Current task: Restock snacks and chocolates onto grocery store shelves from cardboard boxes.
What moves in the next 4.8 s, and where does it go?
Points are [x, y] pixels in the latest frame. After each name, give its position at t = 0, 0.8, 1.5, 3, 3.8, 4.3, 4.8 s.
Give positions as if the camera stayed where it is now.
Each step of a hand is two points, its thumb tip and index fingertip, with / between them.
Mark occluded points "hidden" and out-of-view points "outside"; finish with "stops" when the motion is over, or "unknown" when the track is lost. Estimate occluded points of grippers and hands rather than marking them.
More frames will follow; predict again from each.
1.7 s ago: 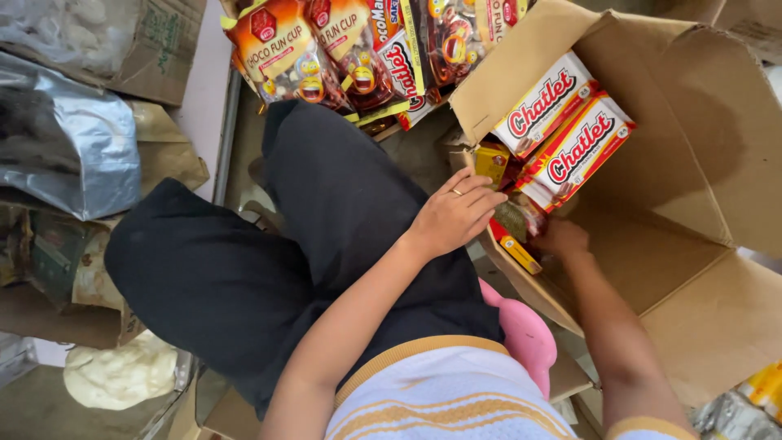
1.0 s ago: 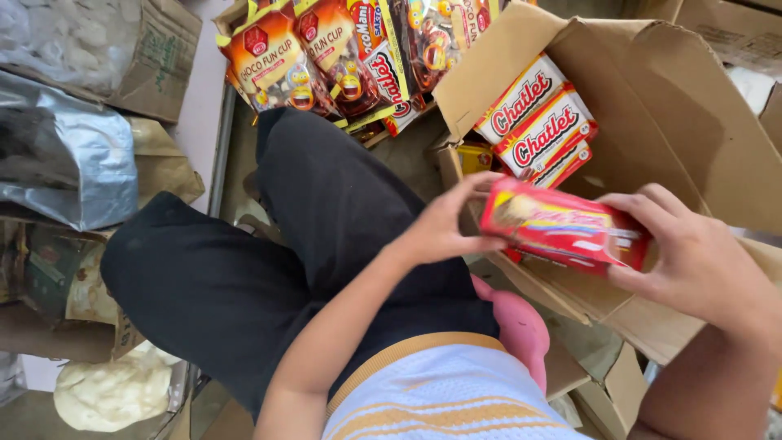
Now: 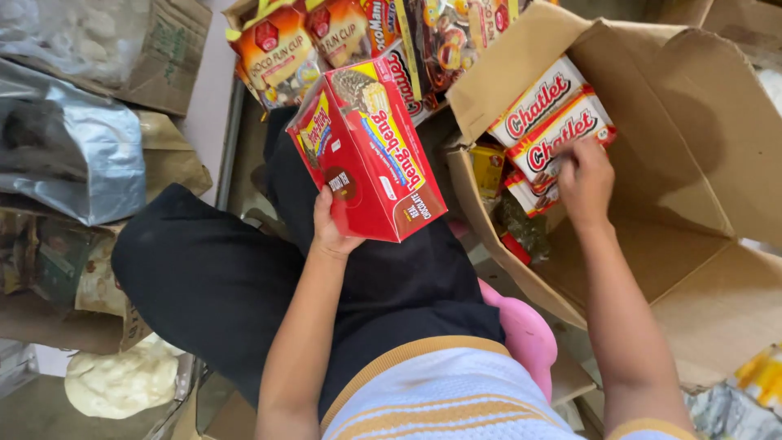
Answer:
red Beng-Beng chocolate box: [367, 153] [383, 144] [388, 142] [388, 155] [398, 162] [403, 161] [436, 171]
white and red Chatlet pack: [538, 103] [538, 103] [538, 103] [561, 95] hidden hidden hidden
left hand: [323, 188]/[357, 163] [337, 192]/[370, 169] [344, 193]/[373, 172] [348, 199]/[375, 177] [359, 204]/[381, 178] [373, 199]/[382, 172] [409, 203]/[400, 166]
right hand: [570, 159]/[560, 148] [514, 230]/[505, 227] [488, 205]/[500, 195] [504, 140]/[520, 105] [544, 128]/[580, 121] [533, 118]/[584, 114] [528, 118]/[561, 95]

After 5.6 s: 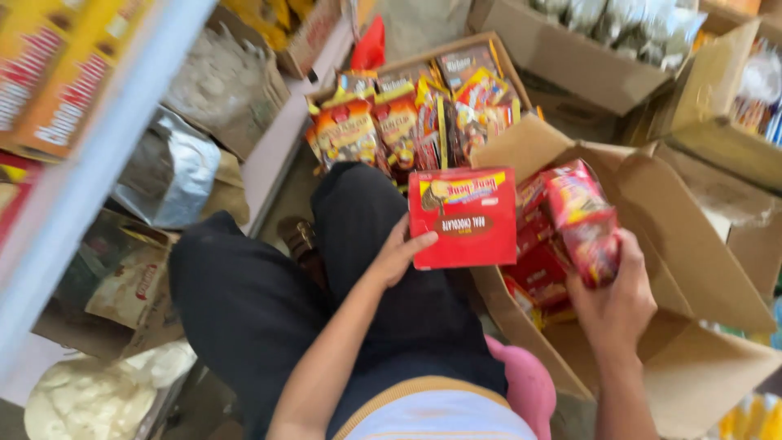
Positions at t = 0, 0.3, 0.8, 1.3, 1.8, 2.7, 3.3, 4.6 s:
red Beng-Beng chocolate box: [462, 218] [388, 225] [244, 358] [205, 387] [186, 398] [176, 380] [193, 371] [154, 378]
red Beng-Beng chocolate box: [582, 220] [439, 226] [262, 328] [207, 361] [192, 377] hidden hidden hidden
left hand: [434, 236]/[431, 207] [399, 248]/[397, 219] [247, 366]/[255, 339] [204, 399]/[217, 367] [187, 418]/[199, 374] outside/[165, 398] outside/[182, 391] outside/[129, 376]
right hand: [572, 267]/[623, 234] [466, 281]/[453, 270] [336, 317]/[317, 317] [304, 329]/[279, 327] [299, 318]/[278, 325] unknown

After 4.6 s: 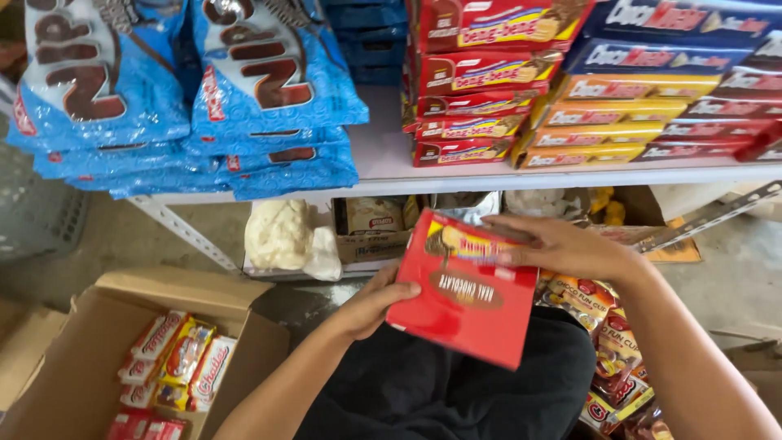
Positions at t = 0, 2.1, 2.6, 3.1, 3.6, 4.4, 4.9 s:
red Beng-Beng chocolate box: [467, 287] hidden hidden hidden hidden hidden outside
left hand: [416, 291]/[427, 262] outside outside [470, 6]/outside [465, 47]/outside [457, 48]/outside [417, 192]/[378, 124]

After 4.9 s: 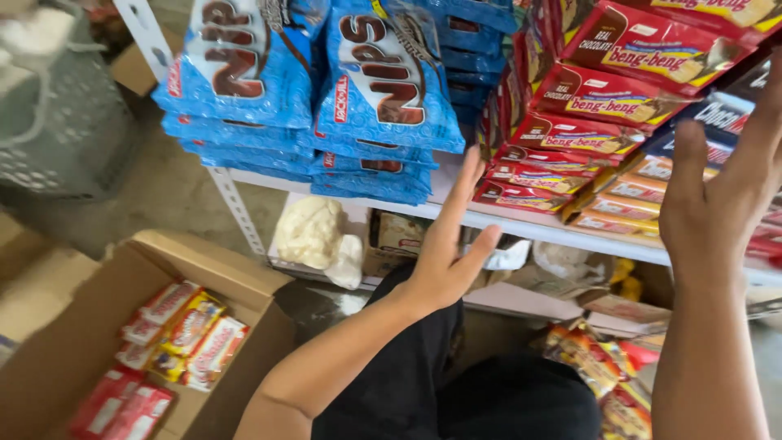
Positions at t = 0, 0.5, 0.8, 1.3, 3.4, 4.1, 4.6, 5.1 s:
blue Nips candy bag: [385, 79] [385, 79] [385, 79] [385, 79] [385, 79] [298, 49] hidden hidden
left hand: [500, 224]/[473, 153] [529, 114]/[504, 62] [533, 198]/[526, 143] [320, 142]/[278, 95] [193, 105]/[159, 81] [208, 36]/[191, 42] unknown
right hand: [687, 140]/[768, 80] [598, 152]/[605, 119] [566, 192]/[559, 170] [465, 51]/[437, 50] [303, 3]/[308, 5] [325, 20]/outside [531, 35]/[521, 30] [476, 26]/[487, 3]

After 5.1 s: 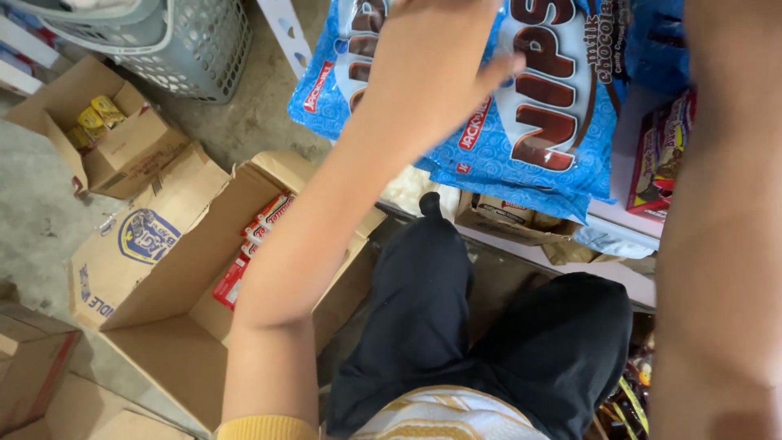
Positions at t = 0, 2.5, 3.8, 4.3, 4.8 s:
left hand: [521, 72]/[506, 3] [479, 200]/[506, 142] unknown
right hand: [725, 25]/outside [641, 76]/[665, 31] unknown

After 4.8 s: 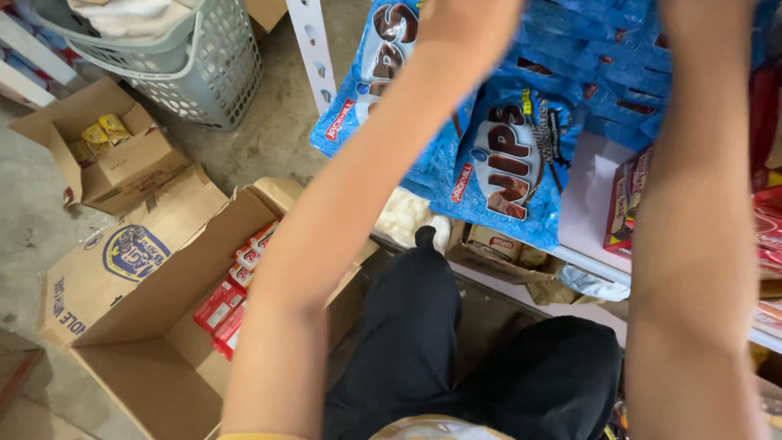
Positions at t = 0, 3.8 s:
left hand: [513, 20]/[518, 10] [498, 256]/[508, 220]
right hand: [690, 14]/outside [643, 141]/[642, 143]

